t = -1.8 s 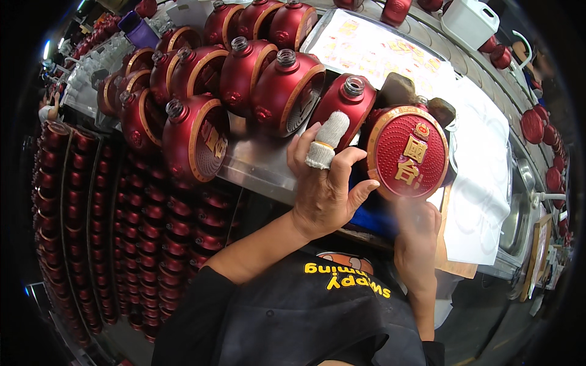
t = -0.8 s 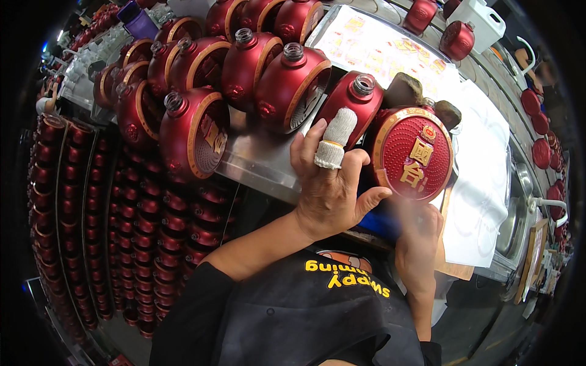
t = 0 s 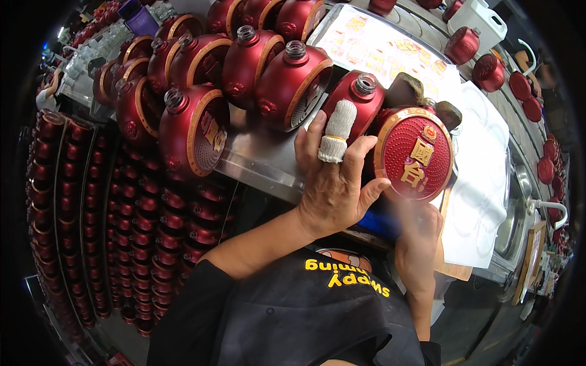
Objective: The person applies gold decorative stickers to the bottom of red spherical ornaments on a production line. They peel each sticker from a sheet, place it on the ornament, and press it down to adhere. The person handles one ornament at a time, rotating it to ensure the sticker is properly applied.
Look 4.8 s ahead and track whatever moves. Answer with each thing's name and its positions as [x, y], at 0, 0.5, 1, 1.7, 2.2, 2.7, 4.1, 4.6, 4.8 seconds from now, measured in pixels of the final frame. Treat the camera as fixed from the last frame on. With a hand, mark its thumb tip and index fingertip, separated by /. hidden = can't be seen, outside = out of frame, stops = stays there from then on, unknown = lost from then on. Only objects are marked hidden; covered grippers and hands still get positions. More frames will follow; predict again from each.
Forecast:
red round bottle with gold characters: [412, 155] [412, 155] [412, 155] [412, 155] [412, 155] [414, 165] [412, 141] [409, 151] [409, 151]
red round bottle with gold rim: [353, 103] [353, 103] [353, 103] [353, 103] [353, 103] [353, 103] [353, 103] [347, 114] [344, 118]
green squeegee card: hidden hidden hidden [431, 202] [451, 207] [436, 194] [455, 171] [481, 154] [473, 133]
left hand: [389, 181]/[371, 137] [373, 227]/[387, 197] [377, 241]/[397, 202] [370, 229]/[382, 185] [393, 239]/[429, 206] [433, 157]/[436, 115] [413, 219]/[437, 198] [373, 93]/[370, 71] [366, 111]/[359, 103]
right hand: [408, 235]/[399, 196] [409, 236]/[400, 197] [409, 234]/[402, 197] [426, 193]/[439, 188] [449, 202]/[455, 195] [438, 181]/[442, 174] [455, 175]/[454, 167] [493, 147]/[493, 121] [480, 117]/[469, 98]

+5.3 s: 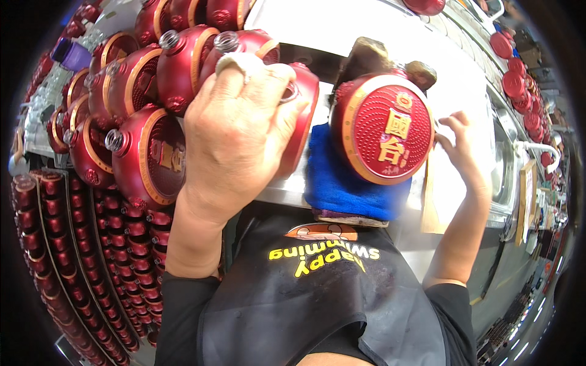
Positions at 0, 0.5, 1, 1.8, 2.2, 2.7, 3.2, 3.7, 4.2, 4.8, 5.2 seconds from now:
red round bottle with gold characters: [383, 128] [383, 128] [399, 134] [398, 135] [399, 135] [391, 129] [388, 128] [387, 126] [385, 127] [375, 116] [363, 114]
red round bottle with gold rim: [295, 124] [282, 121] stops
purple cloth: hidden [456, 131] [392, 77] [387, 92] [399, 101] [384, 116] [367, 119] [362, 138] [337, 125] [402, 88] [377, 124]
left hand: [291, 96]/[289, 74] [430, 225]/[480, 167] [397, 113]/[409, 91] [395, 134]/[398, 125] [400, 131]/[405, 124] [386, 151]/[396, 139] [375, 152]/[372, 147] [368, 189]/[381, 167] [342, 170]/[361, 143] [421, 146]/[424, 129] [381, 189]/[398, 171]
right hand: [442, 136]/[443, 120] [462, 173]/[465, 165] [407, 160]/[424, 127] [402, 154]/[419, 123] [401, 155]/[418, 123] [398, 157]/[418, 123] [399, 158]/[418, 122] [401, 159]/[422, 123] [396, 159]/[415, 124] [369, 188]/[421, 130] [373, 176]/[417, 123]

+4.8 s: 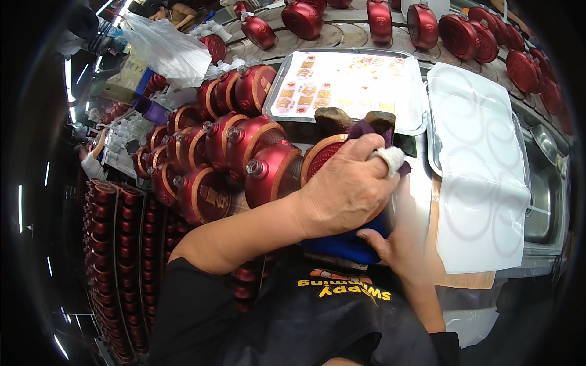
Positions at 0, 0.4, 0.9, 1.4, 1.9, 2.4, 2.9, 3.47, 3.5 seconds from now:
red round bottle with gold characters: [341, 169] [333, 170] [341, 172] [349, 180] [354, 183] [348, 174] [342, 167] [344, 177] [344, 177]
purple cloth: [375, 139] [354, 178] [343, 206] [341, 147] [345, 143] [357, 217] hidden hidden hidden
left hand: [386, 190]/[393, 173] [352, 231]/[367, 215] [330, 236]/[339, 223] [323, 156]/[327, 139] [329, 153]/[329, 133] [334, 231]/[345, 215] [385, 207]/[397, 192] [365, 243]/[375, 231] [361, 246]/[371, 235]
right hand: [360, 234]/[405, 175] [370, 224]/[402, 169] [392, 186]/[395, 161] [357, 237]/[407, 169] [355, 224]/[404, 168] [359, 216]/[403, 163] [360, 218]/[410, 170] [415, 189]/[437, 161] [414, 188]/[436, 161]

